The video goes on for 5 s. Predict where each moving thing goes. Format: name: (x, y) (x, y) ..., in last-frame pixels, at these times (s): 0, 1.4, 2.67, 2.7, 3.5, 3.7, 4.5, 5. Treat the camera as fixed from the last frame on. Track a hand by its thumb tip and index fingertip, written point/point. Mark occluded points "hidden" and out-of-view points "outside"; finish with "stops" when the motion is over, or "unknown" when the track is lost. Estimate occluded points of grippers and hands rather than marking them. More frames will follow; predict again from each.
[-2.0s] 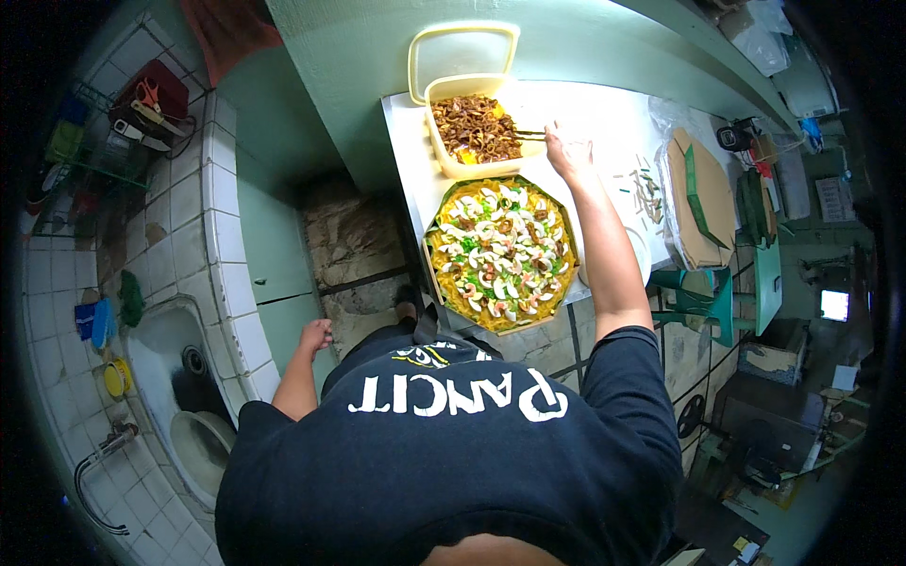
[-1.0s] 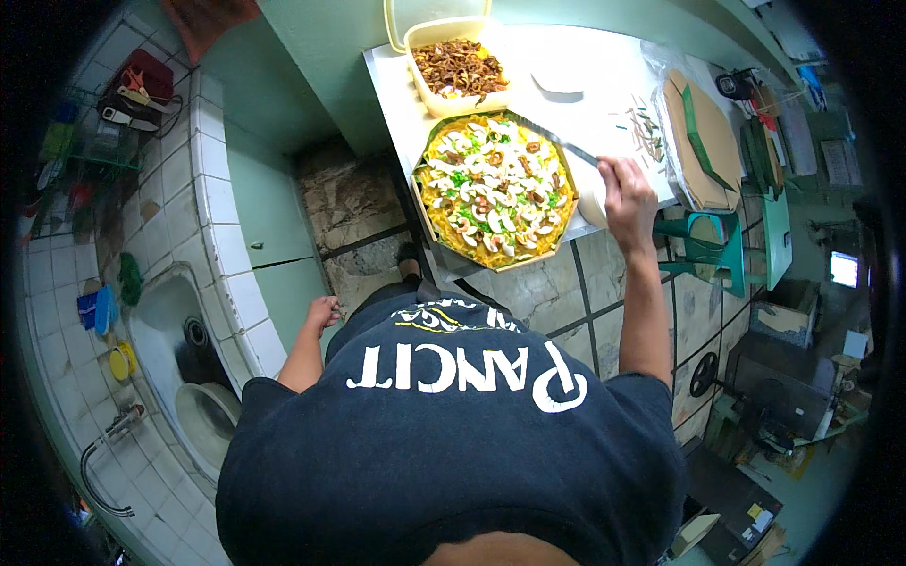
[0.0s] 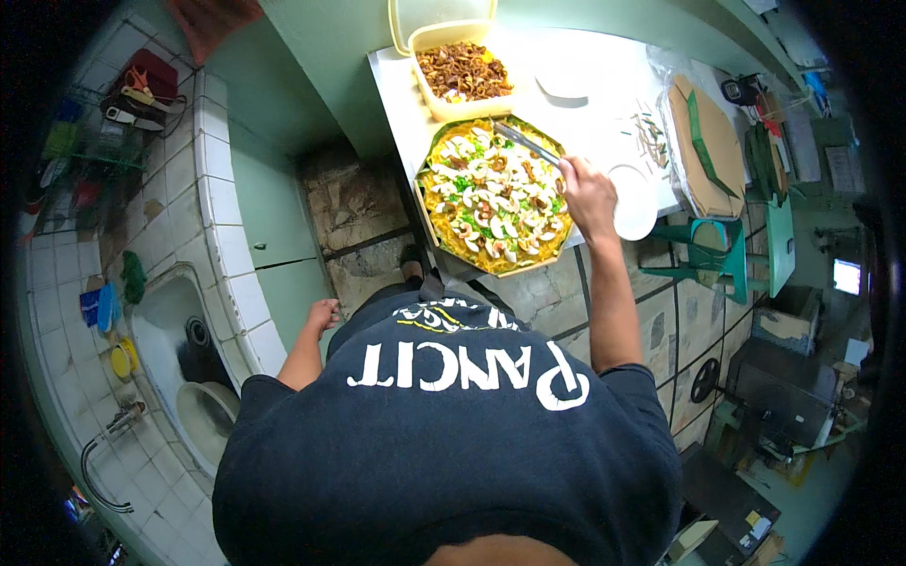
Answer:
metal tongs: (531, 144) (518, 79) (575, 226) (575, 225) (570, 198) (576, 107) (549, 90) (525, 203)
brown meat piece: hidden hidden hidden hidden hidden hidden (511, 71) (491, 185)
left hand: (335, 299)/(338, 301) (329, 297)/(333, 299) (341, 286)/(343, 289) (341, 286)/(343, 290) (343, 284)/(346, 286) (343, 284)/(346, 286) (330, 289)/(334, 290) (338, 268)/(342, 270)
right hand: (562, 166)/(564, 165) (537, 80)/(543, 84) (602, 249)/(604, 243) (600, 247)/(603, 241) (605, 212)/(603, 212) (607, 143)/(602, 142) (582, 110)/(582, 114) (558, 234)/(561, 221)

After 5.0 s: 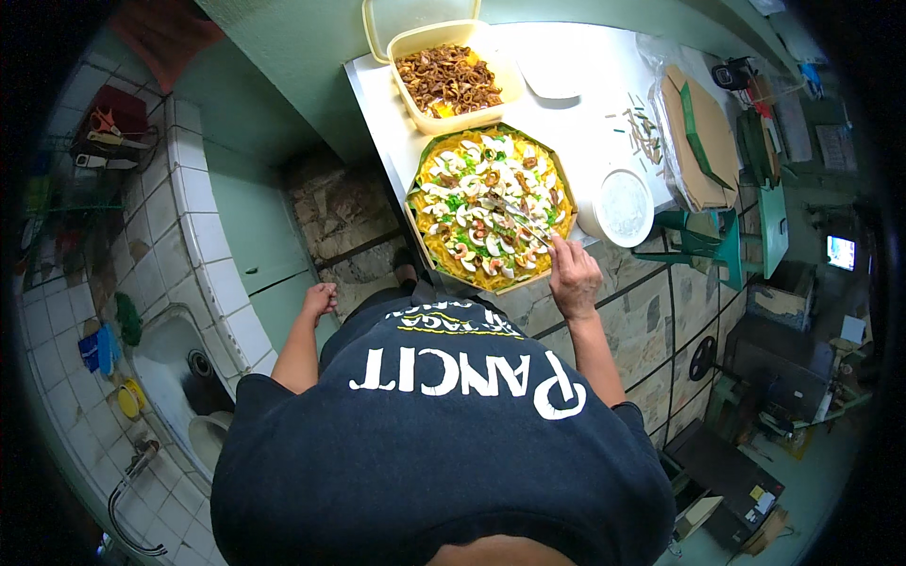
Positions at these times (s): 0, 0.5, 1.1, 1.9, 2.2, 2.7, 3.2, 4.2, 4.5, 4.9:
metal tongs: (521, 219) (534, 209) (545, 219) (499, 79) (495, 82) (510, 174) (558, 84) (526, 190) (526, 182) (519, 79)
left hand: (332, 284)/(336, 286) (328, 299)/(331, 300) (329, 301)/(332, 302) (327, 307)/(331, 308) (326, 321)/(329, 321) (329, 299)/(333, 299) (328, 306)/(331, 307) (328, 295)/(332, 295) (326, 301)/(330, 302) (327, 292)/(331, 293)
right hand: (555, 250)/(558, 237) (570, 231)/(571, 223) (579, 236)/(580, 227) (517, 84)/(524, 88) (517, 82)/(521, 87) (545, 191)/(546, 183) (594, 131)/(589, 125) (561, 203)/(551, 213) (558, 199)/(547, 206) (549, 97)/(548, 99)

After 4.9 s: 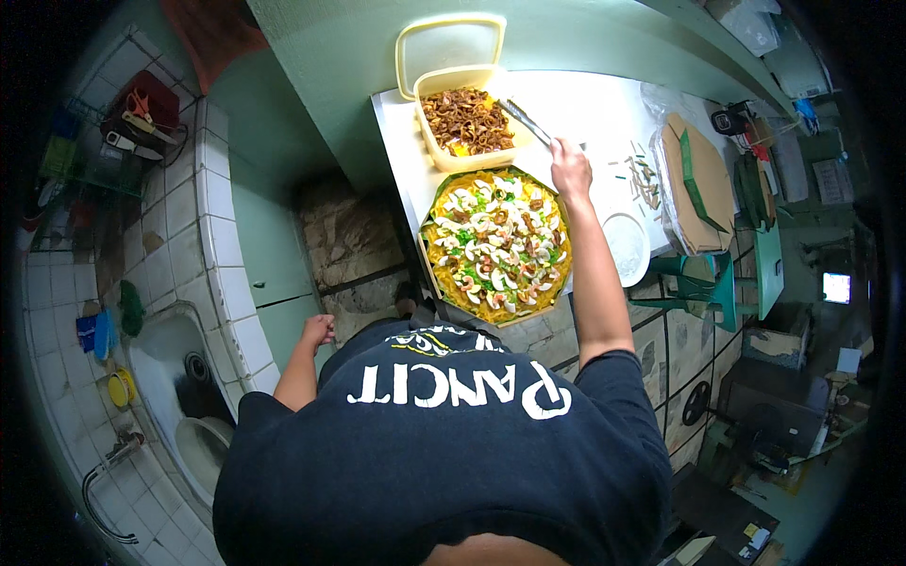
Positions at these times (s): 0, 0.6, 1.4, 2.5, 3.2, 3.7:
metal tongs: (531, 125) (534, 129) (526, 225) (500, 227) (517, 194) (494, 130)
right hand: (557, 143)/(557, 145) (555, 131)/(558, 132) (551, 249)/(553, 238) (533, 240)/(534, 235) (554, 212)/(551, 210) (516, 136)/(522, 139)

